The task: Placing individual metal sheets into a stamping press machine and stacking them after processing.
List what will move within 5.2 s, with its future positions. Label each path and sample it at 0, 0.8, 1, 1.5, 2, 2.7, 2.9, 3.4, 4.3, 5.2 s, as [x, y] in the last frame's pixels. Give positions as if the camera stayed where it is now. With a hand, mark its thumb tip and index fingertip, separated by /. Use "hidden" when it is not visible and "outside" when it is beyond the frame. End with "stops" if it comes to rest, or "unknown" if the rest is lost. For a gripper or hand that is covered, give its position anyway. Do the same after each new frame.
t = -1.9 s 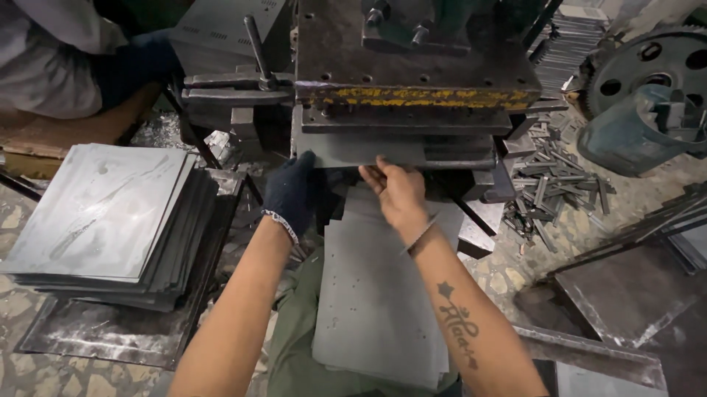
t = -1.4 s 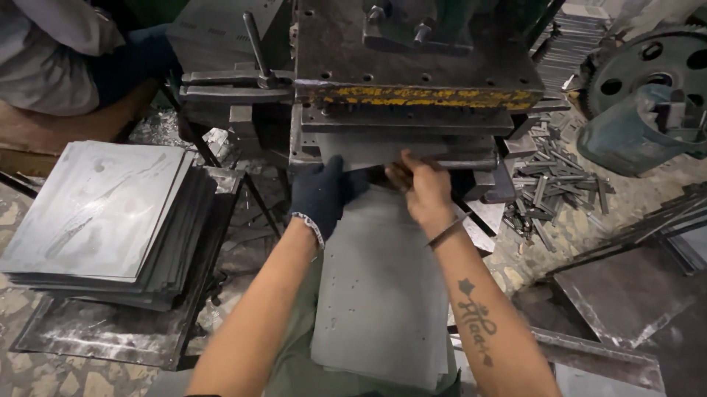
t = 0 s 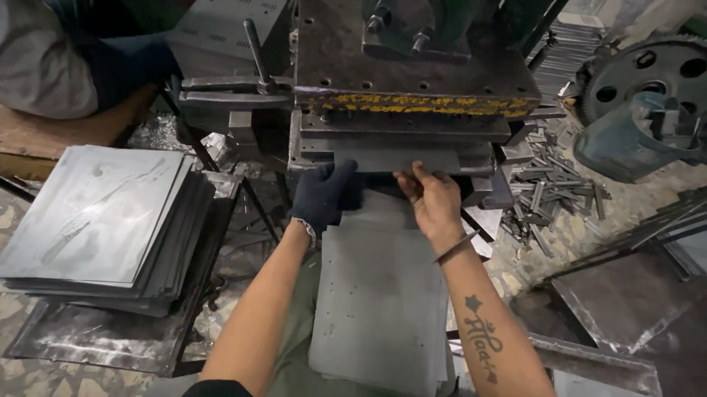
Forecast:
gray metal sheet: [395, 158] [399, 161] [395, 160] [385, 287] [373, 297] [374, 308] [365, 305] [364, 311] [372, 298] [361, 300]
gray metal sheet: [94, 212] [94, 212] [94, 212] [94, 212] [94, 212] [94, 212] [94, 212] [94, 212] [94, 212] [50, 221]
left hand: [350, 163]/[353, 175] [353, 161]/[354, 183] [347, 158]/[353, 171] [328, 364]/[322, 370] [299, 344]/[290, 341] [238, 169]/[246, 166] [237, 163]/[245, 157] [225, 276]/[223, 262] [336, 220]/[344, 229] [137, 224]/[72, 211]
right hand: [419, 165]/[417, 167] [419, 167]/[415, 167] [419, 160]/[413, 161] [413, 360]/[401, 366] [417, 325]/[399, 336] [426, 315]/[430, 319] [414, 309]/[417, 310] [414, 300]/[412, 296] [438, 272]/[426, 266] unknown

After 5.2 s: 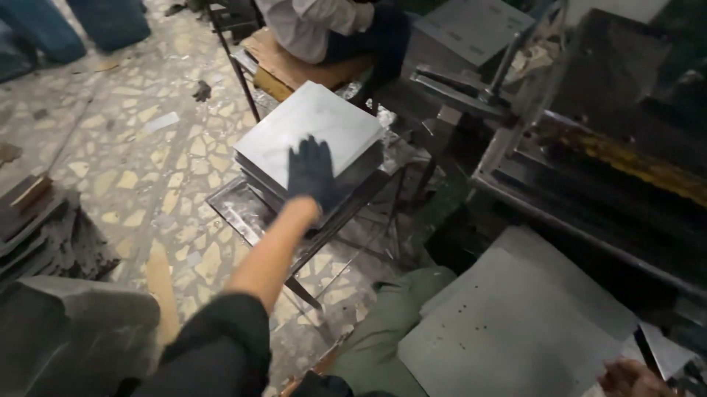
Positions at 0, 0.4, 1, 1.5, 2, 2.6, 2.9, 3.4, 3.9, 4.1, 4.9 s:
gray metal sheet: [309, 135] [333, 152] [527, 241] [593, 225] [602, 229] [613, 240] [606, 241] [574, 319] [513, 357] stops
gray metal sheet: hidden [298, 135] [298, 135] [298, 135] [298, 135] [298, 135] [298, 135] [298, 135] [298, 135] [297, 140] [396, 185]
left hand: [349, 166]/[318, 134] [343, 205]/[335, 167] [461, 211]/[467, 216] [512, 205]/[520, 210] [532, 211]/[534, 218] [548, 220]/[549, 227] [540, 214]/[539, 223] [480, 324]/[490, 312] [384, 183]/[371, 168] [343, 168]/[317, 136] [331, 203]/[339, 189]

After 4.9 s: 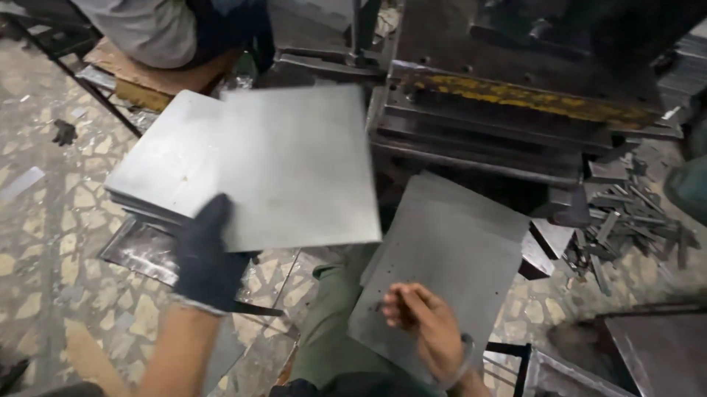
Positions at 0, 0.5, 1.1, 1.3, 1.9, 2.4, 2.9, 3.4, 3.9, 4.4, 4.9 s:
gray metal sheet: [298, 168] [465, 164] [472, 145] [487, 150] [489, 151] [489, 155] [492, 159] [439, 293] stops
gray metal sheet: [171, 154] [171, 154] [171, 154] [171, 154] [171, 154] [171, 154] [171, 154] [171, 154] [194, 160] [241, 142] [459, 181]
left hand: [223, 208]/[228, 192] [405, 169]/[411, 167] [415, 140]/[420, 142] [430, 144]/[434, 144] [432, 148]/[437, 154] [433, 148]/[436, 157] [427, 162]/[432, 173] [336, 278]/[343, 263] [240, 208]/[210, 177] [166, 173]/[178, 161] [391, 194]/[398, 185]
right hand: [410, 287]/[395, 291] [474, 192]/[468, 196] [480, 160]/[479, 160] [496, 162]/[495, 161] [501, 164]/[498, 162] [502, 164]/[497, 164] [501, 179]/[494, 179] [455, 358]/[437, 366] [436, 319]/[421, 323] [417, 302]/[399, 304] [467, 230]/[453, 233]

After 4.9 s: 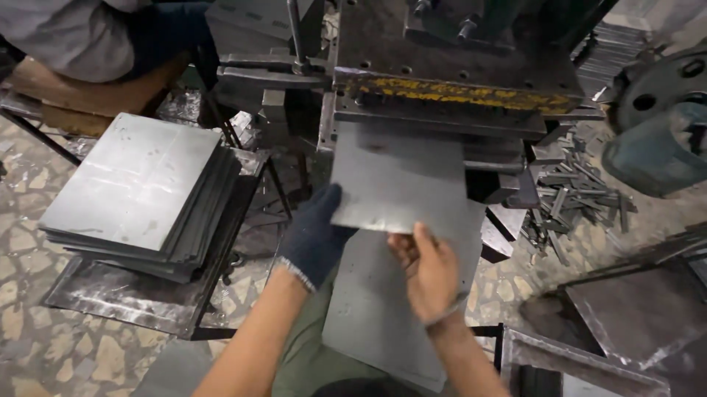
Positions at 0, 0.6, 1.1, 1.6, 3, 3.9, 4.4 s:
gray metal sheet: [400, 182] [412, 146] [435, 148] [432, 152] [394, 293] stops
gray metal sheet: [133, 180] [133, 180] [133, 180] [133, 180] [129, 174] [399, 163] [417, 144]
left hand: [340, 202]/[346, 192] [361, 150]/[366, 161] [381, 153]/[388, 160] [379, 153]/[387, 161] [146, 213]/[140, 189] [341, 169]/[349, 164] [361, 149]/[367, 159]
right hand: [418, 227]/[406, 232] [431, 153]/[427, 155] [454, 156]/[447, 160] [451, 156]/[445, 159] [433, 311]/[416, 314] [424, 192]/[420, 194] [431, 155]/[433, 153]

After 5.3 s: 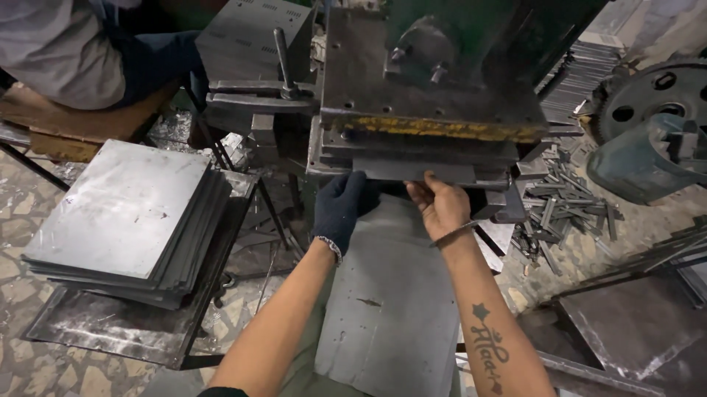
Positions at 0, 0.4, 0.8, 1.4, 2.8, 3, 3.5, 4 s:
gray metal sheet: [413, 170] [416, 174] [404, 226] [385, 311] stops
gray metal sheet: [122, 208] [122, 208] [100, 217] [21, 168] [408, 167] [414, 168] [414, 171] [409, 173]
left hand: [358, 175]/[366, 176] [336, 173]/[336, 187] [116, 181]/[103, 179] [31, 226]/[31, 210] [351, 176]/[358, 176] [355, 176]/[361, 175] [353, 178]/[363, 182] [330, 168]/[335, 181]

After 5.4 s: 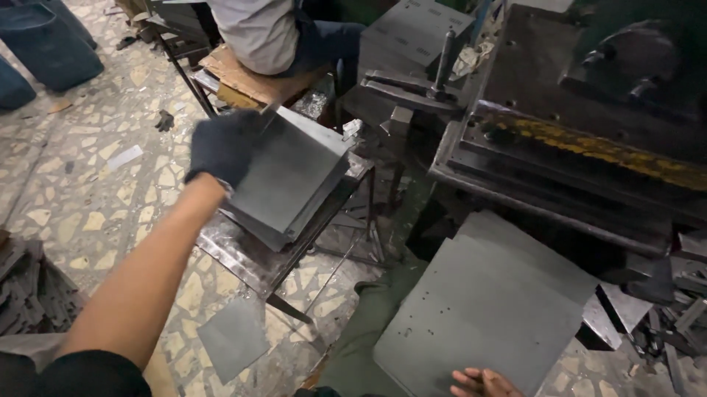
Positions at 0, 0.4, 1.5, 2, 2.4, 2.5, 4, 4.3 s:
gray metal sheet: [282, 171] [346, 177] [547, 200] [563, 206] [560, 213] [561, 214] [498, 330] [498, 330]
gray metal sheet: hidden [304, 164] [304, 164] [304, 164] [304, 164] [304, 164] [379, 187] [397, 185]
left hand: [252, 127]/[252, 117] [268, 179]/[279, 171] [486, 188]/[488, 195] [500, 193]/[504, 195] [499, 193]/[505, 198] [500, 193]/[504, 200] [335, 190]/[343, 182] [349, 196]/[358, 184]
right hand: [488, 374]/[470, 372] [472, 362]/[452, 362] [560, 215]/[556, 216] [577, 223]/[574, 224] [578, 223]/[573, 224] [578, 222]/[571, 224] [464, 321]/[447, 305] [479, 312]/[464, 293]

